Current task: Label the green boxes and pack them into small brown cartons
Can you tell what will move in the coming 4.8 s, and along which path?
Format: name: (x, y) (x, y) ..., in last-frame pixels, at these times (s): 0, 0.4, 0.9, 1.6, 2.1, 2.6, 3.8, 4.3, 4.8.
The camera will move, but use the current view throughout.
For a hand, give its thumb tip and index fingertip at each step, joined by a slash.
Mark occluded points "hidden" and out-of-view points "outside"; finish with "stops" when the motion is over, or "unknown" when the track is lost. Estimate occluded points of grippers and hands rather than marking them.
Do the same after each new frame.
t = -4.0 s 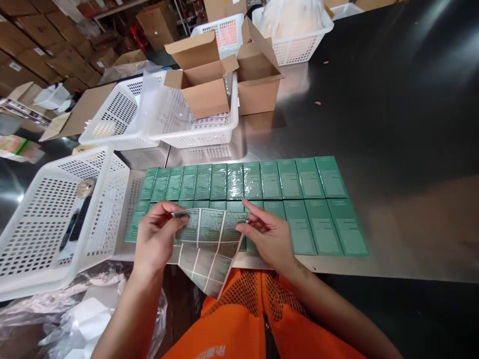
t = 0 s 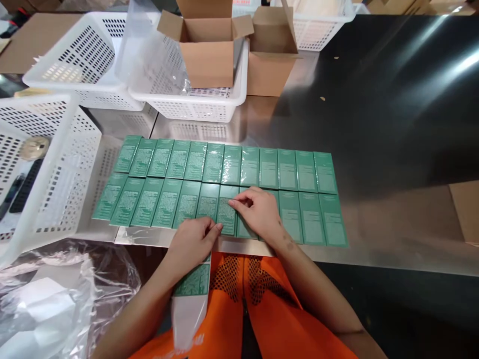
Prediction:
sheet of green labels: (191, 291) (193, 289) (193, 289) (196, 283) (185, 243) (203, 231) (209, 286) (217, 293) (220, 291)
green label sticker: hidden hidden hidden hidden hidden (233, 216) (257, 215) (247, 219) (247, 220)
left hand: (221, 223)/(209, 241) (220, 224)/(210, 241) (220, 224)/(212, 240) (220, 224)/(213, 237) (141, 170)/(154, 197) (195, 207)/(192, 201) (239, 224)/(235, 232) (241, 230)/(234, 243) (239, 229)/(232, 242)
right hand: (229, 201)/(233, 204) (231, 202)/(233, 205) (231, 202)/(233, 205) (233, 203)/(227, 183) (197, 265)/(204, 208) (227, 213)/(228, 196) (270, 197)/(269, 199) (254, 204)/(258, 188) (253, 203)/(258, 190)

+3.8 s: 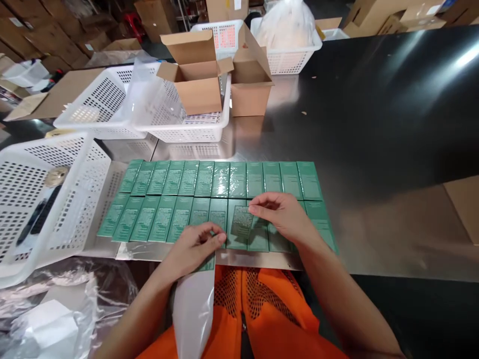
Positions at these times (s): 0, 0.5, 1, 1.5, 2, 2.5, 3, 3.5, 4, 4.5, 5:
sheet of green labels: (195, 294) (204, 303) (207, 301) (199, 296) (202, 244) (197, 243) (194, 243) (175, 240) (197, 241) (205, 236) (207, 237)
green label sticker: hidden hidden hidden hidden hidden (199, 224) (203, 218) (223, 215) (217, 177) (222, 182) (222, 183)
left hand: (224, 233)/(223, 241) (229, 240)/(223, 253) (229, 239)/(222, 252) (219, 228)/(209, 246) (180, 193)/(183, 209) (177, 203)/(188, 214) (196, 213)/(200, 208) (177, 200)/(182, 197) (209, 187)/(206, 200) (213, 190)/(212, 198) (214, 191)/(212, 200)
right hand: (248, 206)/(249, 207) (241, 213)/(244, 198) (241, 213)/(244, 201) (236, 213)/(245, 194) (211, 243)/(207, 236) (213, 224)/(206, 217) (206, 229)/(200, 235) (234, 206)/(237, 211) (216, 164)/(225, 167) (225, 170)/(228, 171) (225, 171)/(228, 173)

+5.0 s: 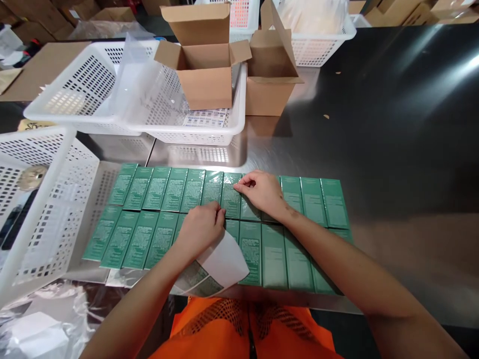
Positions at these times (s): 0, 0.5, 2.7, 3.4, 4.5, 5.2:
sheet of green labels: (213, 267) (214, 267) (172, 316) (214, 303) (217, 299) (225, 285)
green label sticker: hidden hidden (275, 223) (252, 200) stops
left hand: (221, 210)/(218, 218) (222, 209)/(218, 215) (204, 194)/(203, 224) (246, 213)/(240, 222) (243, 216)/(235, 228) (205, 205)/(200, 196)
right hand: (235, 186)/(238, 187) (235, 187)/(240, 186) (289, 207)/(286, 205) (255, 186)/(254, 185) (253, 186)/(262, 161) (253, 239)/(250, 235)

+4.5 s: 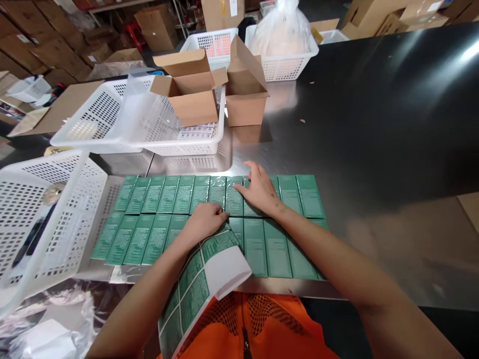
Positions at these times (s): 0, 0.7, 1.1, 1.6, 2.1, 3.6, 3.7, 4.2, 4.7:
sheet of green labels: (202, 284) (202, 263) (189, 277) (216, 291) (225, 283) (221, 278) (220, 284) (209, 259) (198, 341)
green label sticker: hidden (211, 232) (230, 278) (252, 201) stops
green label sticker: hidden hidden hidden hidden hidden (237, 233) (237, 235) (210, 343) (265, 262)
left hand: (228, 212)/(220, 223) (185, 198)/(183, 192) (190, 197)/(195, 195) (244, 212)/(240, 225) (246, 207)/(243, 217) (228, 205)/(228, 205) (229, 206)/(228, 205) (205, 213)/(204, 200) (246, 259)/(244, 268)
right hand: (236, 186)/(242, 163) (226, 225)/(224, 222) (247, 261)/(249, 268) (256, 188)/(258, 189) (256, 185)/(257, 188) (244, 228)/(245, 209) (237, 235)/(239, 228) (240, 339)/(232, 344) (266, 233)/(267, 237)

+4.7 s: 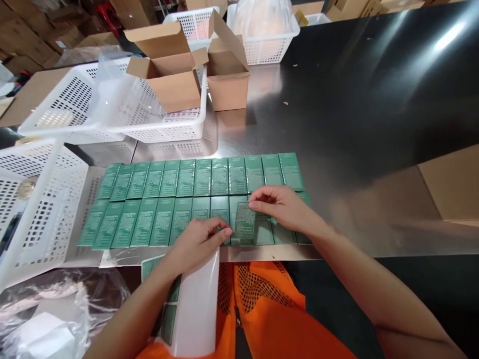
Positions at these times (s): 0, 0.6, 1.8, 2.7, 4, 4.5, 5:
sheet of green labels: (187, 299) (197, 308) (164, 251) (211, 229) (207, 232) (211, 236) (222, 225)
green label sticker: hidden hidden hidden (237, 225) (240, 222) (241, 227) (249, 218)
green label sticker: hidden hidden hidden (216, 227) (211, 220) (215, 224) (224, 212)
left hand: (231, 229)/(230, 238) (233, 236)/(228, 251) (116, 173)/(128, 183) (183, 211)/(169, 186) (182, 203)/(175, 203) (185, 208)/(181, 212) (203, 190)/(201, 192)
right hand: (248, 203)/(250, 208) (238, 210)/(242, 213) (209, 269)/(220, 217) (244, 211)/(237, 194) (258, 310)/(248, 263) unknown

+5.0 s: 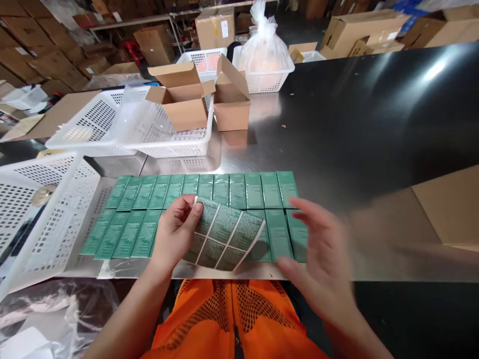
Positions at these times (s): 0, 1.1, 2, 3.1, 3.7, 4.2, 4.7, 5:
sheet of green labels: (222, 237) (210, 324) (215, 325) (245, 246) (210, 269) (238, 266) (236, 262) (242, 262)
green label sticker: (246, 230) (262, 237) (256, 241) hidden (259, 240) stops
green label sticker: (224, 224) hidden hidden (244, 234) (267, 204) (255, 193) stops
left hand: (205, 203)/(203, 205) (258, 251)/(252, 259) (253, 249)/(246, 261) (219, 186)/(220, 196) (243, 189)/(239, 200) (253, 199)/(249, 212) stops
right hand: (272, 244)/(283, 202) (267, 223)/(268, 222) (258, 222)/(260, 226) (256, 225)/(254, 210) (274, 191)/(274, 193) (255, 179)/(258, 180) stops

